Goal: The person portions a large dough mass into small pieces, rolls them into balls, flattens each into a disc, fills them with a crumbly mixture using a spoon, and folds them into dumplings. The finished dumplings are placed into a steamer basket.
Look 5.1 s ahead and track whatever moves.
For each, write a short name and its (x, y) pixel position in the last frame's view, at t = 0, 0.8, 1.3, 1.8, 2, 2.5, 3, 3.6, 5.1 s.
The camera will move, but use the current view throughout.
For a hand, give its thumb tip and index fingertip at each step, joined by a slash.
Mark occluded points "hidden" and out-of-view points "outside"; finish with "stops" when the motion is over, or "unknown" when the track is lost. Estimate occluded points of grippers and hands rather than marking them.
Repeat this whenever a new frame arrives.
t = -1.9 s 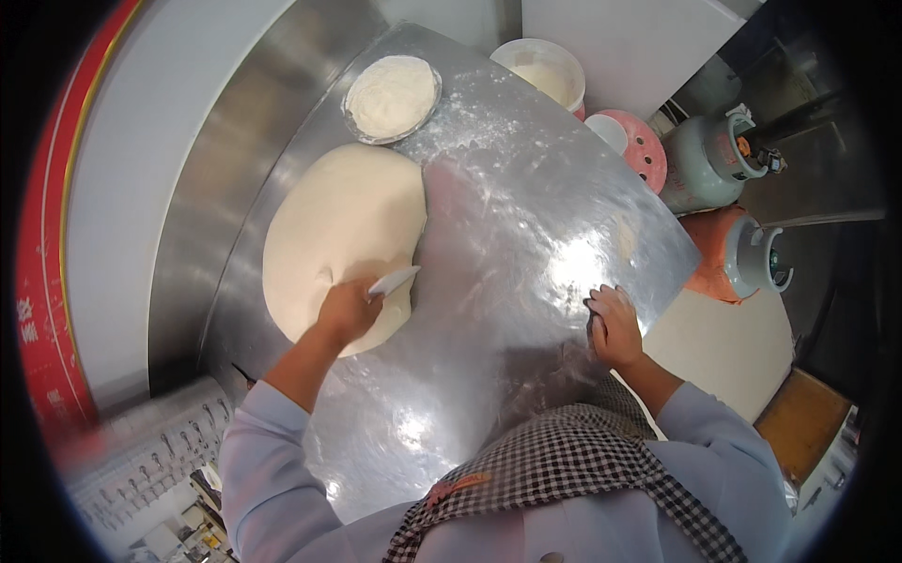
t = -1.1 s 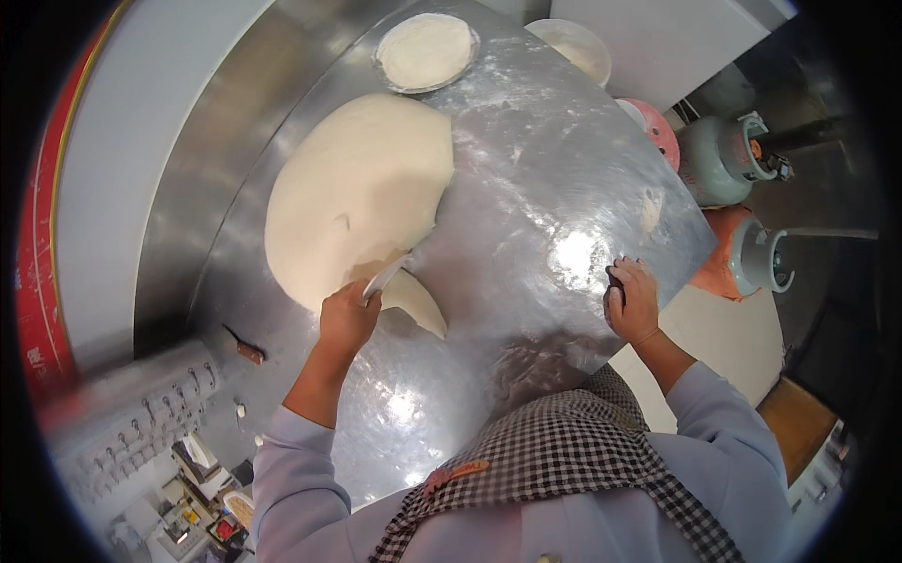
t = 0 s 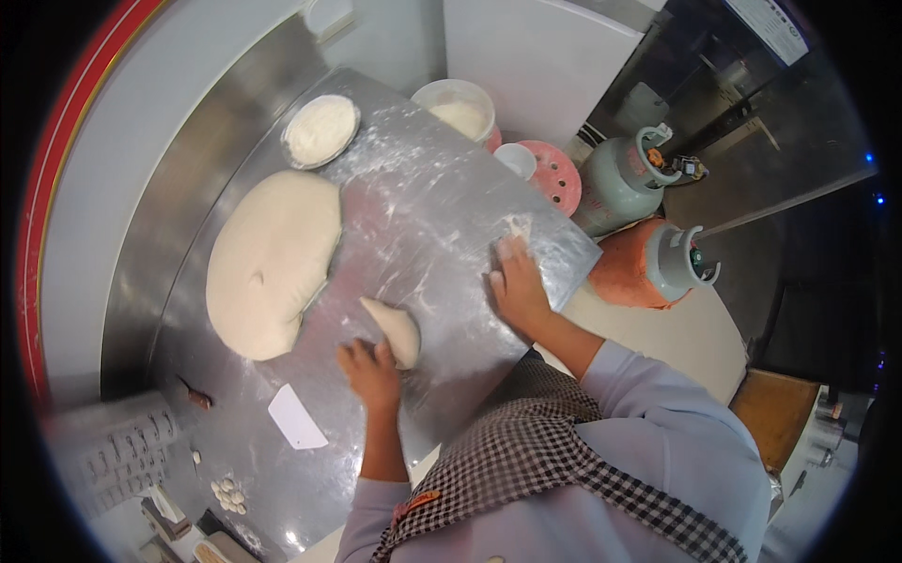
long strip of dough: (397, 331) (393, 347) (421, 241) (417, 264) (422, 270) (412, 271) (402, 271) hidden (421, 346)
left hand: (381, 350)/(366, 347) (388, 388)/(378, 357) (431, 210)/(404, 186) (418, 230)/(388, 206) (422, 248)/(398, 223) (395, 360)/(372, 338) (389, 246)/(372, 231) (403, 222)/(382, 199) (423, 348)/(389, 337)
right hand: (492, 276)/(502, 241) (503, 273)/(502, 246) (498, 272)/(491, 249) (489, 275)/(483, 252) (488, 273)/(485, 248) (405, 351)/(385, 324) (461, 280)/(453, 253) (463, 273)/(460, 249) (427, 336)/(420, 302)

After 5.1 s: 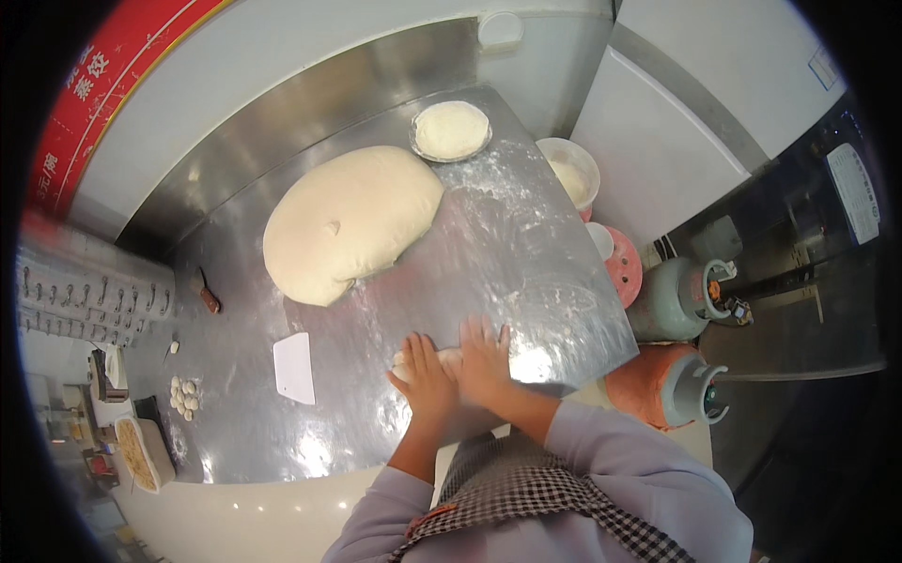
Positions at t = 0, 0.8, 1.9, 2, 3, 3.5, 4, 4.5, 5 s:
long strip of dough: (448, 362) (410, 332) (388, 402) (383, 406) (426, 341) (430, 353) (441, 394) (433, 387) (435, 364)
left hand: (448, 364)/(422, 339) (367, 311)/(329, 307) (347, 418)/(347, 420) (347, 420)/(347, 420) (392, 327)/(364, 311) (393, 359)/(359, 339) (424, 426)/(401, 398) (391, 402)/(376, 376) (378, 396)/(368, 375)
right hand: (457, 355)/(465, 323) (440, 285)/(449, 253) (510, 321)/(521, 291) (495, 325)/(504, 295) (435, 310)/(440, 279) (458, 331)/(462, 299) (453, 398)/(456, 364) (456, 384)/(449, 355) (469, 346)/(462, 321)

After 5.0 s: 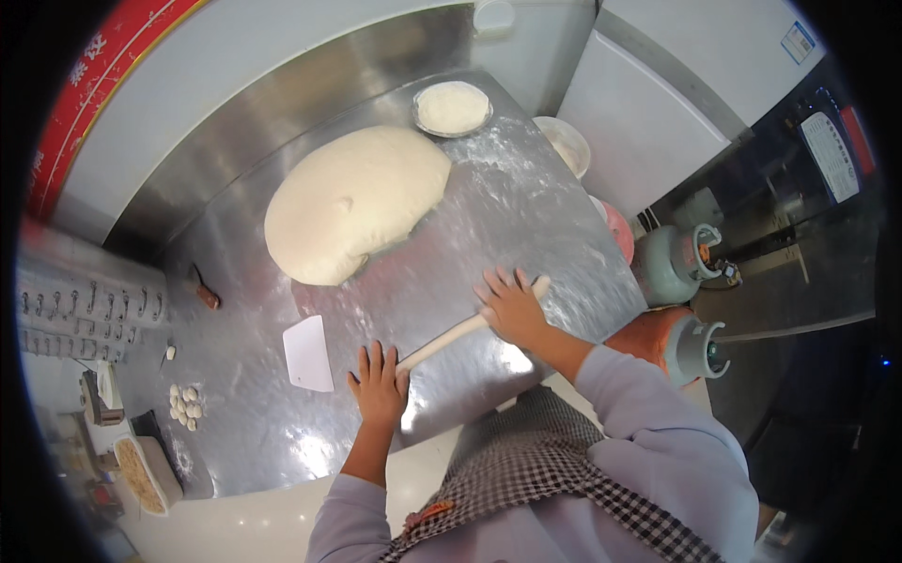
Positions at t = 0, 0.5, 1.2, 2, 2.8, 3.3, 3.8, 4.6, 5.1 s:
long strip of dough: (454, 335) (458, 359) (471, 324) (506, 277) (488, 304) (483, 327) (477, 351) (466, 326) (459, 311)
small dough piece: hidden hidden (520, 264) hidden hidden (551, 261) stops
small dough piece: hidden hidden hidden hidden hidden (511, 293) (525, 306) stops
small dough piece: hidden hidden hidden hidden hidden hidden hidden (507, 317) (473, 268)
left hand: (397, 375)/(385, 355) (437, 336)/(439, 324) (516, 282)/(510, 272) (508, 285)/(503, 269) (508, 299)/(497, 283) (511, 306)/(503, 296) (501, 331)/(490, 313) (504, 342)/(501, 347) (462, 323)/(453, 299)
right hand: (486, 314)/(478, 290) (496, 368)/(483, 359) (511, 276)/(504, 268) (535, 281)/(531, 266) (510, 257)/(506, 246) (500, 296)/(495, 295) (520, 310)/(516, 305) (491, 324)/(493, 320) (476, 290)/(470, 277)

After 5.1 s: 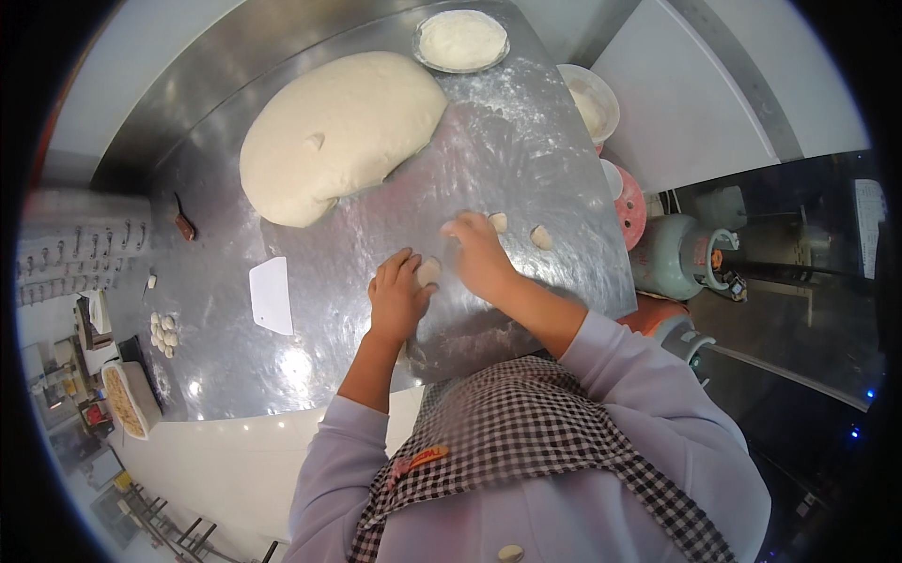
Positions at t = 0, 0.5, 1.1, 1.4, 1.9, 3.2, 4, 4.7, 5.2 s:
long strip of dough: (427, 273) (420, 279) (413, 286) (413, 305) (399, 349) (362, 366) (371, 337) (378, 316) (370, 324)
small dough piece: hidden hidden hidden (425, 293) (427, 288) (418, 254) stops
small dough piece: hidden hidden hidden hidden hidden hidden (399, 314) (378, 276) (375, 277)
left hand: (428, 286)/(422, 260) (435, 314)/(432, 303) (416, 300)/(406, 273) (424, 308)/(420, 290) (411, 351)/(420, 346) (385, 348)/(379, 323) (399, 335)/(399, 334) (381, 324)/(370, 306) (390, 332)/(387, 330)
right hand: (450, 252)/(446, 236) (421, 300)/(425, 291) (460, 298)/(449, 289) (413, 306)/(414, 283) (419, 295)/(426, 287) (423, 311)/(420, 305) (386, 325)/(391, 314) (392, 293)/(383, 269) (373, 326)/(378, 317)

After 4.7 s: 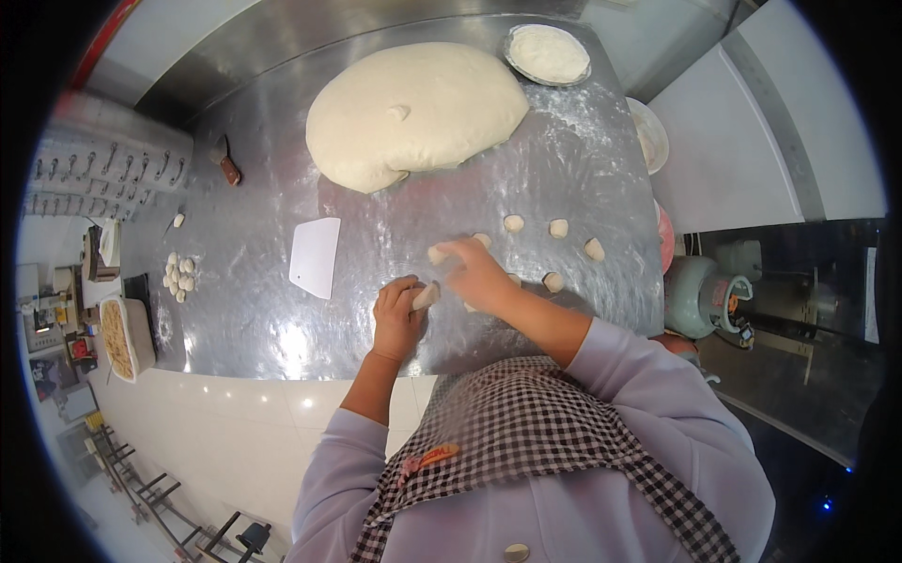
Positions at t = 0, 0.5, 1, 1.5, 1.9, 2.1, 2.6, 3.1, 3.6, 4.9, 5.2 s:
white plastic dough scraper: (314, 258) (314, 258) (314, 258) (314, 258) (314, 258) (314, 258) (314, 258) (314, 258) (314, 258) (337, 285) (343, 282)
long strip of dough: (424, 296) (414, 302) (405, 309) (410, 317) (414, 325) (406, 308) (435, 307) (322, 183) (402, 112) stops
small dough piece: hidden hidden hidden (430, 298) (477, 269) (472, 272) (460, 280) stops
small dough piece: hidden hidden hidden hidden hidden hidden (448, 296) (511, 253) (527, 258) stops
left hand: (426, 305)/(420, 284) (440, 312)/(436, 310) (420, 315)/(408, 289) (428, 319)/(427, 300) (435, 330)/(436, 314) (421, 317)/(409, 283) (434, 311)/(434, 296) (332, 209)/(348, 180) (388, 219)/(375, 173) (340, 305)/(321, 288) (348, 290)/(317, 265)
right hand: (445, 275)/(439, 251) (426, 302)/(430, 294) (450, 298)/(444, 298) (412, 316)/(411, 305) (460, 287)/(464, 277) (471, 292)/(462, 277) (434, 310)/(426, 296) (500, 262)/(505, 254) (544, 145)/(538, 137) (508, 238)/(507, 228) (546, 232)/(550, 217)

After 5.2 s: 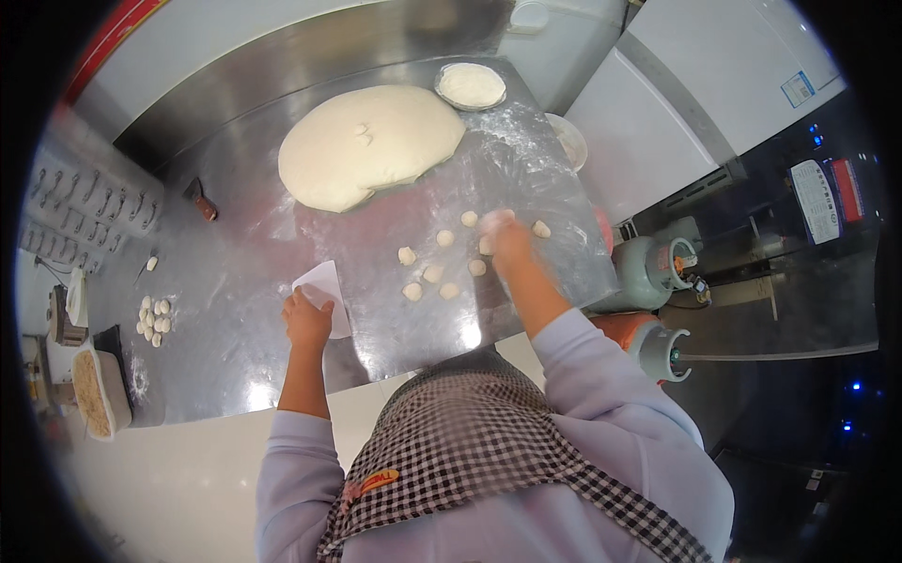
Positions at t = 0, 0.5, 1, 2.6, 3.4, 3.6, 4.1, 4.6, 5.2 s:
white plastic dough scraper: (324, 297) (313, 302) (390, 296) (452, 228) (440, 216) (415, 229) (438, 222) (460, 256) hidden
left hand: (328, 308)/(296, 288) (321, 309)/(273, 291) (377, 315)/(370, 317) (431, 256)/(423, 256) (409, 248)/(398, 249) (397, 245)/(393, 245) (418, 237)/(407, 236) (440, 283)/(434, 285) (486, 304)/(481, 294)
right hand: (497, 227)/(497, 215) (561, 251)/(568, 232) (511, 245)/(514, 220) (482, 248)/(472, 219) (483, 213)/(478, 192) (484, 198)/(482, 183) (501, 196)/(501, 179) (487, 262)/(469, 234) (510, 197)/(506, 184)

